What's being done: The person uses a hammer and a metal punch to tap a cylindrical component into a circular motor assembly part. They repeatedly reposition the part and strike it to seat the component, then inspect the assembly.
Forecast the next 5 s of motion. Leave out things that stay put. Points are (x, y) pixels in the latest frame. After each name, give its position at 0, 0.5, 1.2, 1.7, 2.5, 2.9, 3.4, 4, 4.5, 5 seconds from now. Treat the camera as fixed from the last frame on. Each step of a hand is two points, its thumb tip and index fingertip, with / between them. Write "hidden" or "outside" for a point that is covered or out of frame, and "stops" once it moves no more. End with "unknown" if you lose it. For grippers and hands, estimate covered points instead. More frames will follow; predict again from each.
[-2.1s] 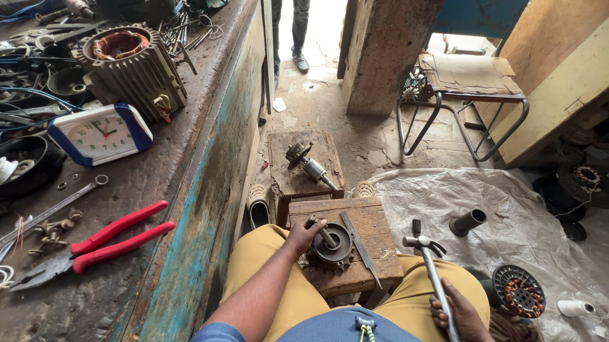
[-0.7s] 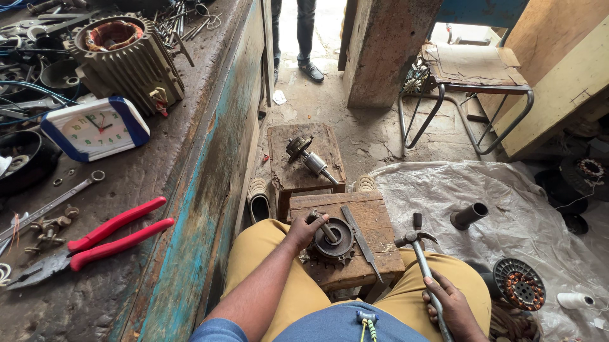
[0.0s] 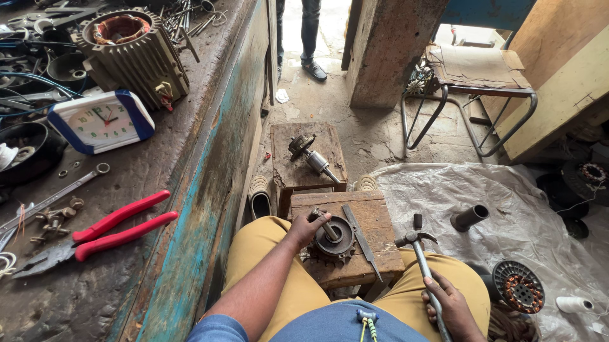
metal punch rod: (325, 225) (324, 225) (325, 224) (329, 227) (331, 222) (314, 213) (331, 221) (338, 219) (359, 237) (327, 231)
left hand: (329, 215)/(327, 214) (328, 216)/(326, 214) (328, 220)/(329, 216) (328, 220)/(325, 218) (336, 223)/(331, 219) (311, 205)/(315, 210) (338, 220)/(332, 219) (344, 222)/(339, 221) (356, 237)/(358, 238) (326, 238)/(329, 235)

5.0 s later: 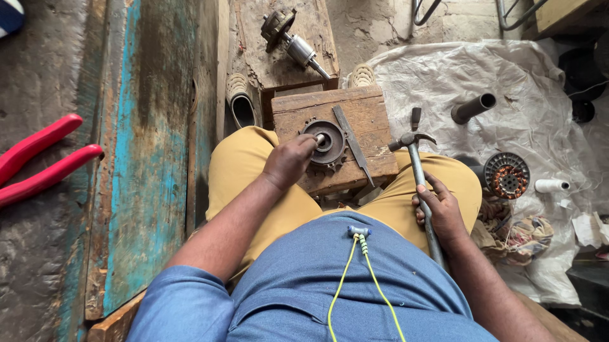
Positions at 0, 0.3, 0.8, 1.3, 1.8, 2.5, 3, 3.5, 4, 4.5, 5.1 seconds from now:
metal punch rod: (316, 140) (317, 141) (321, 139) (320, 142) (319, 144) (306, 141) (304, 139) (309, 143) (313, 136) (325, 129) (322, 138)
left hand: (314, 148)/(317, 144) (314, 147)/(315, 139) (315, 138)/(317, 137) (319, 157)/(322, 155) (316, 146)/(313, 147) (311, 142)/(307, 137) (310, 142)/(303, 135) (315, 146)/(308, 137) (317, 133)/(310, 139) (340, 133)/(323, 129) (346, 151)/(346, 152)

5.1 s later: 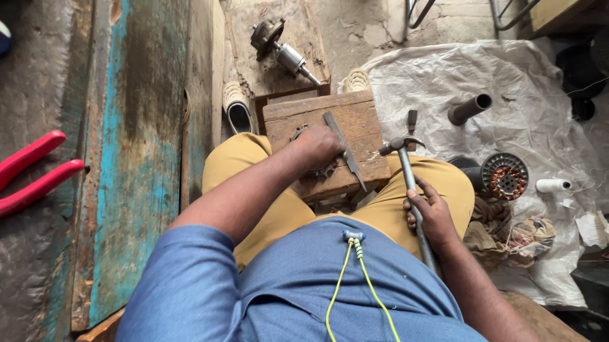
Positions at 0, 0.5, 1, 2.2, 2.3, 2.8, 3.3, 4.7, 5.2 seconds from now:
claw hammer with metal handle: (410, 183) (413, 186) (397, 184) hidden hidden (342, 202) stops
metal punch rod: (313, 142) (310, 151) (286, 128) (315, 146) (314, 144) (316, 142) (318, 140) (291, 127) (297, 134)
left hand: (338, 154)/(338, 155) (305, 166)/(319, 156) (272, 124)/(286, 125) (306, 137)/(317, 138) (305, 137)/(318, 137) (304, 139)/(321, 135) (307, 138)/(321, 134) (285, 127)/(292, 124) (295, 131)/(300, 132)
right hand: (410, 192)/(412, 176) (407, 194)/(408, 178) (398, 193)/(403, 174) (339, 158)/(338, 138) (338, 157)/(337, 141) (348, 148)/(345, 139) (351, 142)/(347, 143) (316, 170)/(312, 151) (321, 154)/(325, 138)

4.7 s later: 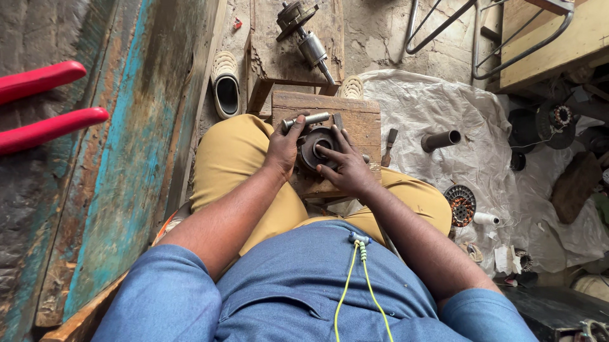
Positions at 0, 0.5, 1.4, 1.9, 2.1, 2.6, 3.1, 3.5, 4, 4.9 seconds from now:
metal punch rod: (305, 120) (311, 128) (343, 146) (337, 146) (338, 145) (347, 155) (338, 138) (347, 156) (342, 148) (330, 154)
left hand: (302, 117)/(307, 117) (312, 125)/(313, 127) (318, 130)/(313, 127) (316, 129)/(319, 129) (320, 130)/(319, 126) (316, 135)/(317, 126) stops
right hand: (319, 170)/(318, 149) (332, 156)/(339, 140) (335, 152)/(346, 141) (329, 150)/(338, 139) (332, 152)/(336, 141) (325, 165)/(318, 154) (325, 142)/(335, 132) (330, 163)/(325, 155) (331, 153)/(334, 143) (328, 160)/(332, 152)

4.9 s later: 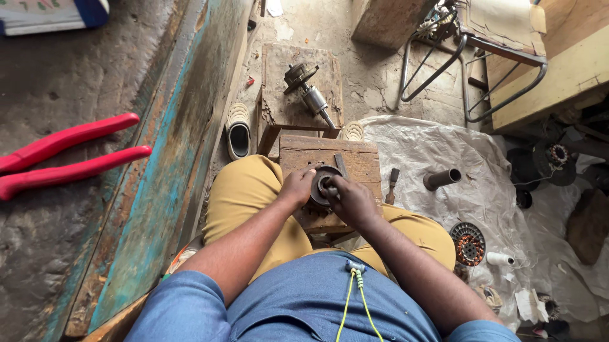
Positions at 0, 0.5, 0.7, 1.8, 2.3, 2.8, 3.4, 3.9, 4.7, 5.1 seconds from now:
claw hammer with metal handle: (373, 236) (373, 236) (373, 236) (373, 236) (370, 225) (390, 221) (392, 217) (383, 213) (375, 195) (369, 192)
metal punch rod: (330, 188) (365, 180) (366, 181) (342, 177) (340, 178) (339, 177) (341, 179) (339, 175) (332, 172) (328, 168)
left hand: (313, 170)/(318, 166) (315, 167)/(318, 166) (310, 165)/(315, 167) (332, 189)/(332, 177) (331, 190)/(333, 179) (329, 188)/(332, 176) (328, 188)/(333, 174) (328, 186)/(332, 173) (330, 184)/(328, 172) (329, 183)/(326, 166)
right hand: (328, 193)/(331, 186) (367, 175)/(368, 177) (369, 176)/(370, 177) (339, 179)/(343, 175) (358, 222)/(363, 207) (393, 212)/(385, 197) (394, 207)/(385, 193) (386, 205)/(379, 188) (374, 183)/(368, 169) (369, 183)/(364, 169)

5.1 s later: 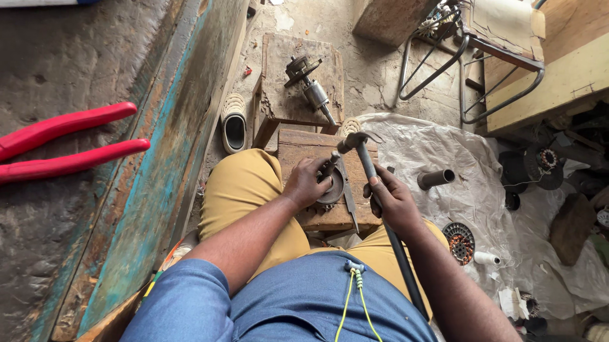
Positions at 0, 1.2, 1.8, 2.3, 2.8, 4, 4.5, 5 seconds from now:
claw hammer with metal handle: (376, 190) (365, 198) (363, 206) (365, 211) (370, 218) (380, 209) (378, 206) (375, 212)
metal punch rod: (329, 163) (327, 168) (326, 171) (326, 177) hidden (334, 175) (333, 176) (328, 178)
left hand: (330, 179)/(327, 162) (333, 179)/(330, 167) (334, 180)/(336, 164) (332, 186)/(336, 174) stops
right hand: (372, 181)/(366, 166) (359, 193)/(359, 171) (356, 207)/(359, 182) (359, 214)/(360, 187) (365, 221)/(367, 194) (373, 211)/(373, 187) (369, 209)/(372, 184) (368, 218)/(370, 192)

